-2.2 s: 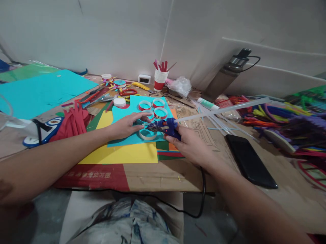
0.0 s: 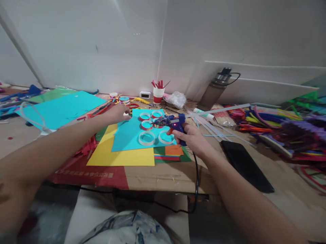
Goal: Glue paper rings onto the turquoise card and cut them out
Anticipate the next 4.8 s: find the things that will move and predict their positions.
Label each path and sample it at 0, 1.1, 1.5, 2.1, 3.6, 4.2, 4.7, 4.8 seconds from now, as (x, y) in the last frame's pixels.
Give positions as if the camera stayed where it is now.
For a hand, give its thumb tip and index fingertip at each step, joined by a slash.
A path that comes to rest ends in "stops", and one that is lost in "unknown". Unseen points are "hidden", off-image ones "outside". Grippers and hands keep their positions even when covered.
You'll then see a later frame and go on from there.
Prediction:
blue hot glue gun: (174, 122) (180, 118) stops
turquoise card with paper rings: (140, 131) (142, 131) (145, 135) (149, 142) hidden (151, 141) stops
right hand: (171, 131)/(170, 131) (176, 127)/(175, 128) (177, 126)/(176, 126) (178, 126)/(181, 128) (177, 125)/(179, 128) (177, 126)/(179, 128) (177, 126)/(176, 127) (177, 126)/(176, 127)

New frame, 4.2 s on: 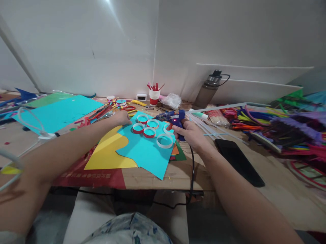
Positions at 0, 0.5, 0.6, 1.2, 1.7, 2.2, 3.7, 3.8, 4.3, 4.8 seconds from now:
blue hot glue gun: (175, 118) (175, 118) (175, 118) (177, 117) (178, 116) (178, 116) (188, 114) (187, 114) (185, 118) (181, 122)
turquoise card with paper rings: (148, 142) (148, 142) (148, 142) (151, 146) (143, 156) stops
left hand: (132, 124)/(129, 124) (137, 122)/(133, 119) (137, 121)/(134, 117) (130, 126)/(123, 124) (121, 122)/(110, 124) (138, 122)/(139, 122) (161, 135)/(161, 124) stops
right hand: (171, 126)/(174, 128) (171, 126)/(171, 128) (172, 126)/(171, 127) (172, 125)/(171, 126) (174, 125)/(176, 125) (174, 124)/(177, 125) (182, 121)/(182, 122) (183, 121)/(182, 121) (181, 124)/(183, 126) (179, 128)/(180, 128)

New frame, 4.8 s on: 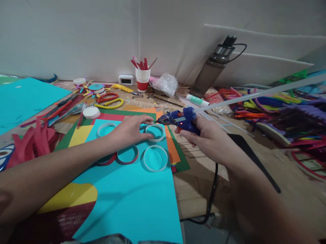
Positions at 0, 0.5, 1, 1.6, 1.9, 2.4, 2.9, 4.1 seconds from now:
blue hot glue gun: (182, 119) (175, 123) (171, 125) (169, 126) (169, 127) (169, 127) stops
right hand: (180, 129)/(181, 127) (176, 132)/(176, 130) (173, 132)/(170, 128) (170, 133)/(167, 132) (172, 133)/(167, 129) (171, 133)/(167, 131) (170, 134)/(166, 132) (169, 135)/(167, 136)

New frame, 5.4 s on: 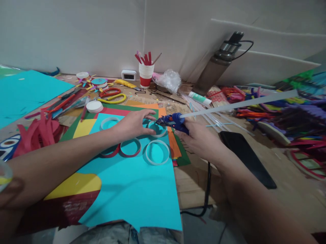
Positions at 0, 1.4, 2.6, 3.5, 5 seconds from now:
left hand: (157, 133)/(158, 114) (156, 129)/(157, 121) stops
right hand: (176, 130)/(175, 129) (174, 129)/(170, 123) (171, 130)/(170, 130) (171, 130)/(169, 129) (173, 128)/(170, 124)

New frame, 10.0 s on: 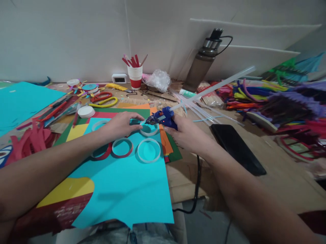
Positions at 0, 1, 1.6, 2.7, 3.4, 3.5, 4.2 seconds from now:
blue hot glue gun: (164, 117) (162, 117) (160, 118) (159, 118) (159, 119) (157, 120) (160, 117)

